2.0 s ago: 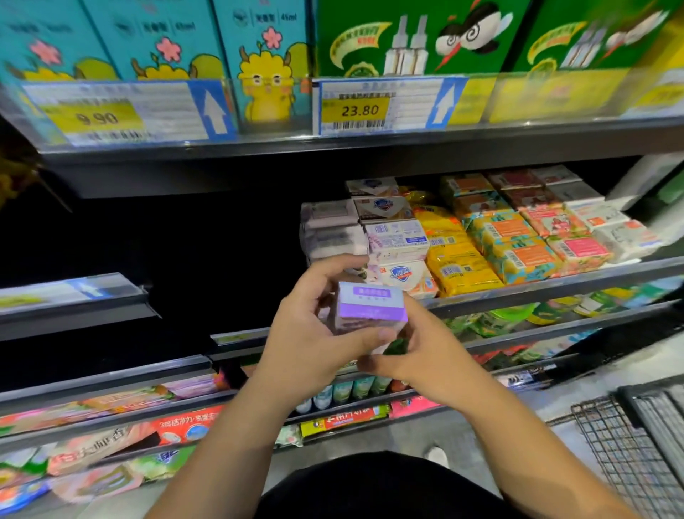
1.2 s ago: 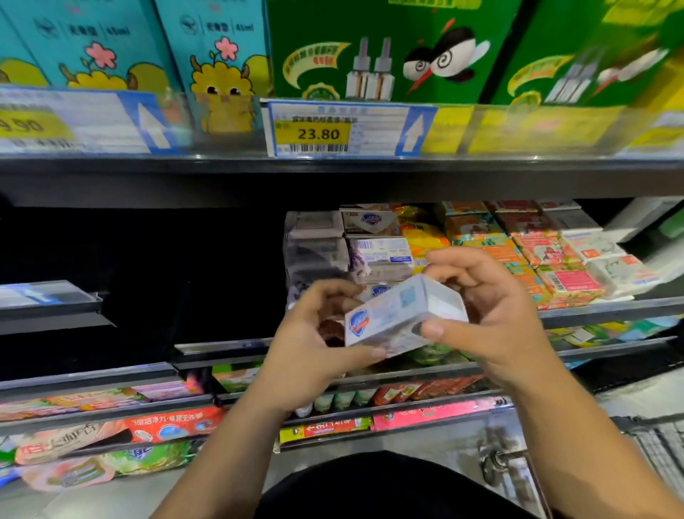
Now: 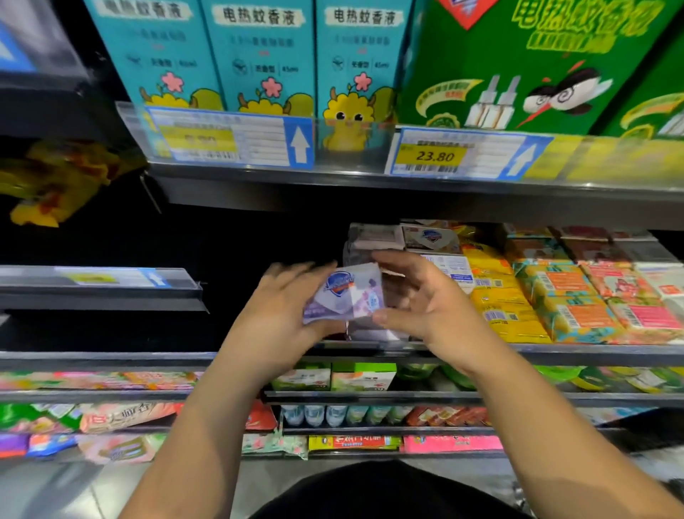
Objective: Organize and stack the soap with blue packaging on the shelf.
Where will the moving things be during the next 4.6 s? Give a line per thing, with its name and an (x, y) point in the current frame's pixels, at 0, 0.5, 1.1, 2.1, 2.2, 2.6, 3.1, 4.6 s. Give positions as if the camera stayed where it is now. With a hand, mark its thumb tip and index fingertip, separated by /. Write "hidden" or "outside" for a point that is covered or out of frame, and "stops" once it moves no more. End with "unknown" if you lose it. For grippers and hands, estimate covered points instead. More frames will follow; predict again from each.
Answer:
white and purple Safeguard soap box: (344, 293) (306, 315) hidden (312, 318) stops
white and purple Safeguard soap box: (449, 269) (449, 269) (436, 271) (509, 310) (511, 321) (473, 309) (456, 342) (584, 326)
left hand: (343, 321)/(327, 266) (303, 314)/(304, 290) (372, 290)/(362, 254) (457, 335)/(462, 265) (497, 359)/(509, 284) (451, 304)/(448, 262) (431, 364)/(439, 313) (539, 305)/(508, 300)
right hand: (370, 318)/(374, 261) (386, 315)/(379, 276) (444, 287)/(451, 258) (533, 301)/(524, 300) (532, 301)/(512, 305) (489, 318)/(495, 288) (477, 374)/(464, 332) (584, 331)/(549, 309)

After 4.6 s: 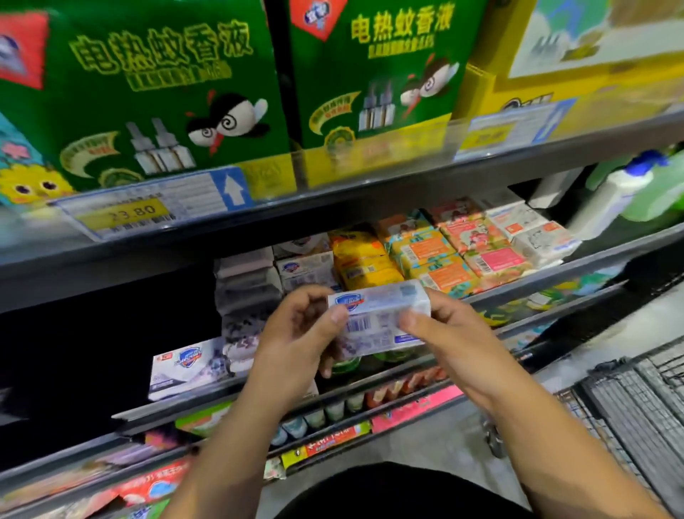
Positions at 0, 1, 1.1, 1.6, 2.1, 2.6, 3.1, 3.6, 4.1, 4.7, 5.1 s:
white and purple Safeguard soap box: (379, 318) (404, 310) (401, 314) (407, 324) (416, 331) (385, 338) (328, 328) (188, 322) (191, 327) (182, 330) (182, 330)
white and orange Safeguard soap box: (306, 269) (306, 269) (306, 269) (306, 269) (306, 269) (306, 269) (306, 269) (306, 269) (306, 269) (306, 269) (298, 245)
left hand: (353, 303)/(339, 301) (385, 334)/(360, 292) (380, 320)/(356, 292) (404, 331)/(367, 280) (407, 369)/(378, 313) (352, 317)/(350, 324) (331, 344)/(306, 309) (208, 347)/(170, 326) (202, 344)/(178, 308) (225, 295)/(218, 312) (286, 303)/(265, 276)
right hand: (397, 315)/(380, 296) (470, 322)/(405, 286) (438, 348)/(405, 300) (425, 348)/(422, 288) (419, 342)/(417, 280) (404, 304)/(394, 318) (338, 298)/(342, 296) (264, 308)/(262, 282) (236, 337)/(233, 287) (294, 288)/(290, 262) (317, 281)/(306, 252)

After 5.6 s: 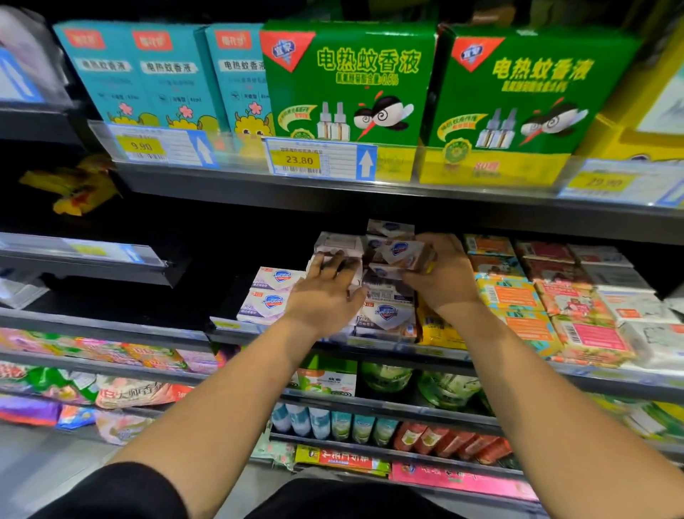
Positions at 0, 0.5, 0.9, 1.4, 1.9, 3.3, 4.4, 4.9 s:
white and orange Safeguard soap box: (399, 258) (417, 313) (426, 325) (419, 329) (402, 328) (421, 345) (415, 348) (412, 348)
left hand: (363, 286)/(353, 257) (411, 333)/(411, 293) (418, 348)/(413, 292) (410, 351)/(401, 293) (400, 320)/(383, 287) (410, 366)/(410, 315) (423, 388)/(419, 334) (394, 320)/(389, 320)
right hand: (403, 276)/(417, 245) (439, 296)/(430, 304) (447, 311)/(448, 289) (432, 315)/(434, 296) (424, 331)/(412, 313) (464, 348)/(444, 322) (418, 372)/(436, 307) (440, 338)/(431, 344)

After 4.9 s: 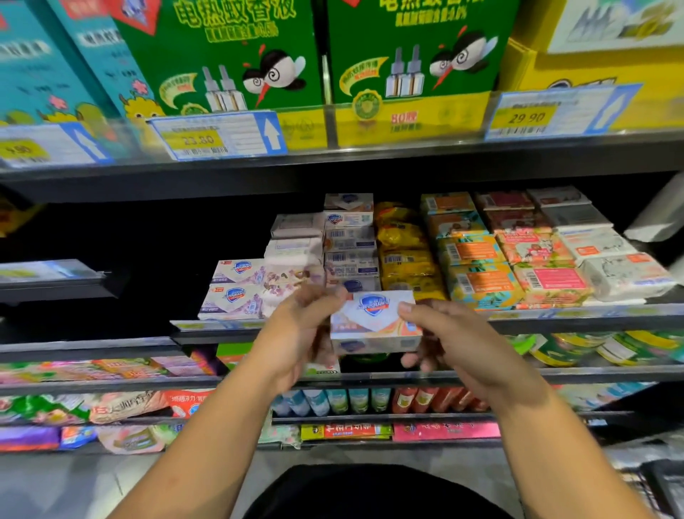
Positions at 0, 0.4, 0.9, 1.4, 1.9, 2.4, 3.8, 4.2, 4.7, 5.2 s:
white and orange Safeguard soap box: (374, 320) (362, 295) (268, 275) (237, 232) (251, 251) (240, 248) stops
white and orange Safeguard soap box: (348, 208) (348, 208) (348, 208) (348, 208) (348, 208) (348, 208) (353, 209) (361, 253) (401, 282) (363, 295)
left hand: (348, 295)/(345, 296) (336, 287)/(338, 270) (273, 305)/(267, 248) (233, 257)/(228, 238) (252, 262)/(247, 239) (287, 247)/(282, 243) (324, 265)/(313, 233) (316, 254)/(307, 238) (311, 243)/(298, 254) (349, 320)/(349, 263)
right hand: (395, 307)/(389, 314) (383, 282)/(379, 267) (278, 282)/(281, 244) (264, 270)/(285, 236) (267, 272)/(284, 235) (329, 239)/(343, 231) (340, 227)/(361, 210) (378, 273)/(396, 239) (414, 298)/(434, 264) (386, 287)/(387, 268)

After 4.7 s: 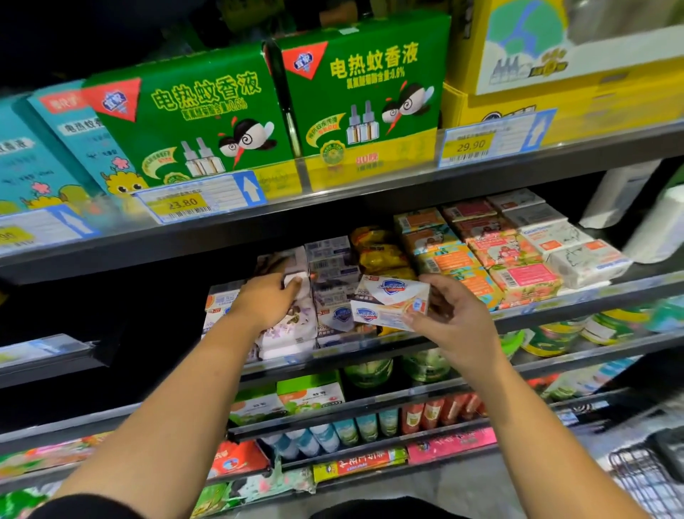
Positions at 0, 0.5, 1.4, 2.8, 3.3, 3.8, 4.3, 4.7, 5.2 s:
white and orange Safeguard soap box: (389, 302) (353, 321) (334, 341) (254, 350) (197, 345) (164, 358) (136, 354) (110, 362) (156, 360)
left hand: (297, 277)/(286, 290) (346, 348)/(337, 293) (322, 335)/(308, 312) (250, 342)/(238, 321) (210, 353)/(215, 331) (176, 400)/(184, 333) (150, 355)/(144, 324) (142, 363)/(111, 315) (226, 387)/(223, 335)
right hand: (404, 315)/(417, 280) (376, 309)/(374, 291) (356, 344)/(346, 324) (286, 347)/(287, 325) (238, 386)/(247, 334) (234, 336)/(238, 312) (204, 377)/(210, 340) (192, 395)/(192, 334) (168, 373)/(181, 310)

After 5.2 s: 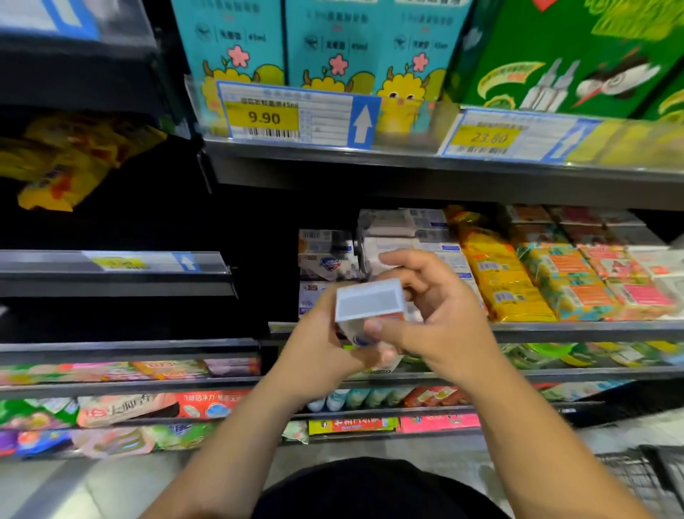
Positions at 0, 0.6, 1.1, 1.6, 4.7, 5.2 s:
white and orange Safeguard soap box: (370, 310) (363, 308) (375, 266) (347, 261) (330, 219) (330, 219)
white Safeguard soap box with blue label: (427, 218) (427, 218) (427, 218) (427, 218) (441, 212) (508, 274)
left hand: (391, 348)/(373, 292) (330, 272)/(326, 277) (365, 290)/(350, 255) (353, 289)/(338, 233) (443, 250)/(408, 202) (430, 232)/(425, 220)
right hand: (363, 325)/(383, 258) (388, 274)/(374, 302) (400, 238)/(392, 240) (381, 274)/(375, 243) (448, 210)/(449, 208) (528, 264)/(517, 256)

